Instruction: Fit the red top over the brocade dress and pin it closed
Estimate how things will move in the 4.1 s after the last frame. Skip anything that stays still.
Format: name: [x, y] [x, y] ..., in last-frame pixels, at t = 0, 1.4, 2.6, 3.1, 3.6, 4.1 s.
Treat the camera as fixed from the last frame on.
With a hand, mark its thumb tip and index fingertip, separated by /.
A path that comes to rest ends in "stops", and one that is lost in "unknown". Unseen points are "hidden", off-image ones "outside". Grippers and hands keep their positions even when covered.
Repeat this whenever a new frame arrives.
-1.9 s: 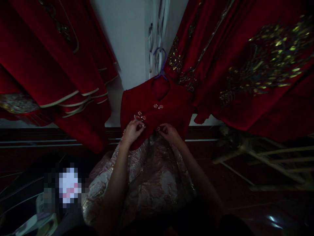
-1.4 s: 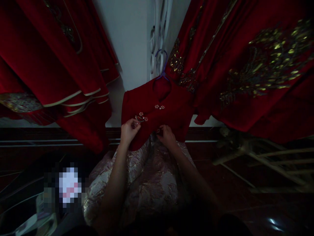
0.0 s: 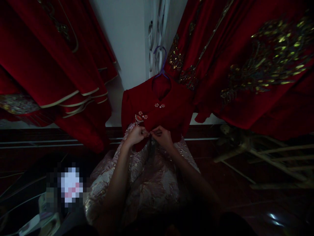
left hand: [148, 134]/[148, 136] [150, 135]/[149, 130] [151, 133]/[146, 133] [148, 126]/[144, 119] [142, 115]/[145, 115] [143, 117]/[144, 116]

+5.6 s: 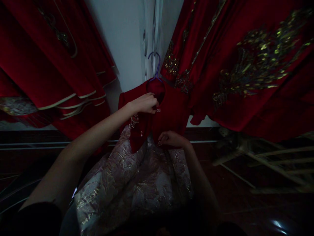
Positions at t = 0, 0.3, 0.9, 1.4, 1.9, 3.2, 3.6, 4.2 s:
red top with jeweled clasps: [157, 114] [157, 114] [157, 114] [157, 114] [156, 115] [153, 96] [153, 96] [128, 122]
pink brocade dress: [142, 176] [142, 176] [142, 176] [142, 176] [142, 176] [142, 176] [143, 168] [144, 163]
left hand: [155, 112]/[156, 110] [156, 111]/[154, 109] [156, 108]/[156, 106] [155, 107]/[156, 106] [154, 110]/[156, 109] [130, 110]/[128, 113] unknown
right hand: [160, 143]/[159, 142] [160, 143]/[159, 141] [161, 139]/[159, 137] [162, 139]/[160, 136] [164, 136]/[162, 134] [167, 96]/[180, 93] [183, 98]/[186, 95] [188, 102]/[187, 99]

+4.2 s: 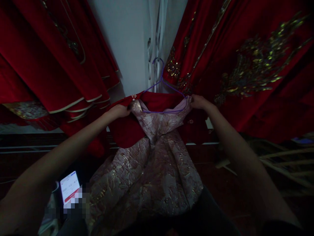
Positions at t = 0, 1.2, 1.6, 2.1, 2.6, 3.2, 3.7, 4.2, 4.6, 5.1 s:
red top with jeweled clasps: [132, 125] [133, 133] [132, 130] stops
pink brocade dress: [150, 164] [150, 169] [153, 174] [152, 175] [152, 173] [152, 173] [153, 170] [152, 165] stops
right hand: [190, 104]/[190, 102] [186, 120]/[185, 121] [187, 118]/[185, 118] [187, 118]/[186, 119] [199, 114]/[197, 114] [191, 100]/[190, 102] [185, 95]/[183, 96] stops

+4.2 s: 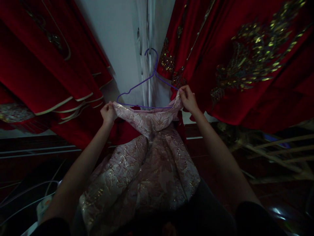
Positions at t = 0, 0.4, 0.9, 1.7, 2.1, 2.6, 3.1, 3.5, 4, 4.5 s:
red top with jeweled clasps: [125, 132] [125, 132] [125, 132] [124, 127] [130, 118] [136, 106] [139, 113] [143, 111] [146, 113] [150, 115]
pink brocade dress: [146, 164] [147, 164] [147, 163] [146, 161] [146, 164] [144, 171] stops
left hand: [111, 101]/[114, 107] [110, 101]/[113, 107] [119, 93]/[120, 98] [117, 96]/[117, 100] [144, 88]/[141, 91] [148, 116]/[146, 117] [147, 95]/[140, 84] [146, 95]/[138, 87] [148, 96]/[138, 88] [137, 88]/[136, 87]
right hand: [181, 89]/[178, 91] [180, 90]/[178, 91] [180, 91]/[178, 91] [179, 91]/[177, 92] [177, 94]/[179, 95] [165, 95]/[168, 95] [157, 99]/[159, 96] [187, 88]/[186, 84] [169, 105]/[169, 101] [152, 109]/[153, 105]

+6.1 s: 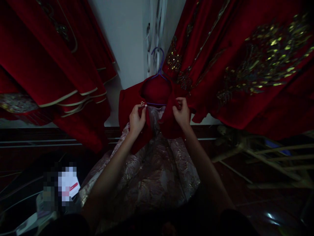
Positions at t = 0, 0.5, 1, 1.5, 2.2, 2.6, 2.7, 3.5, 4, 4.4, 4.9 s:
left hand: [144, 108]/[144, 107] [152, 113]/[151, 113] [154, 112]/[153, 108] [155, 112]/[156, 110] [157, 110]/[155, 110] [158, 109]/[158, 108] [158, 110]/[160, 109] [150, 113]/[153, 114] [136, 116]/[138, 114] [136, 115]/[137, 114] [140, 117]/[139, 114]
right hand: [174, 108]/[176, 102] [164, 114]/[166, 108] [159, 110]/[160, 106] [160, 107]/[159, 106] [159, 108]/[160, 105] [161, 109]/[160, 101] [158, 116]/[161, 102] [163, 127]/[158, 121] [153, 130]/[149, 124] [147, 116]/[144, 110] [143, 114]/[140, 107]

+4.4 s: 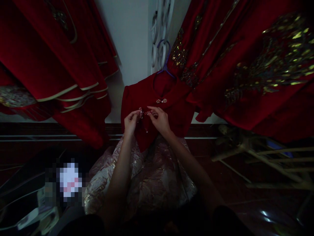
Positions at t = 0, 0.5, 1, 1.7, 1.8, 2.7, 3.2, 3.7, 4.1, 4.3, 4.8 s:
left hand: [138, 113]/[140, 111] [143, 114]/[142, 111] [142, 114]/[142, 112] [146, 133]/[149, 131] [147, 131]/[149, 130] [148, 130]/[147, 125] [147, 129]/[148, 128] [149, 132]/[149, 132] [148, 131]/[150, 131] [147, 131]/[150, 130] [150, 134]/[148, 128]
right hand: [150, 114]/[147, 108] [147, 112]/[143, 104] [148, 113]/[144, 107] [161, 127]/[161, 122] [160, 128]/[159, 123] [158, 130]/[159, 128] [154, 130]/[156, 130] [152, 130]/[153, 128] [152, 130]/[153, 128] [153, 129]/[154, 128] [158, 126]/[158, 125]

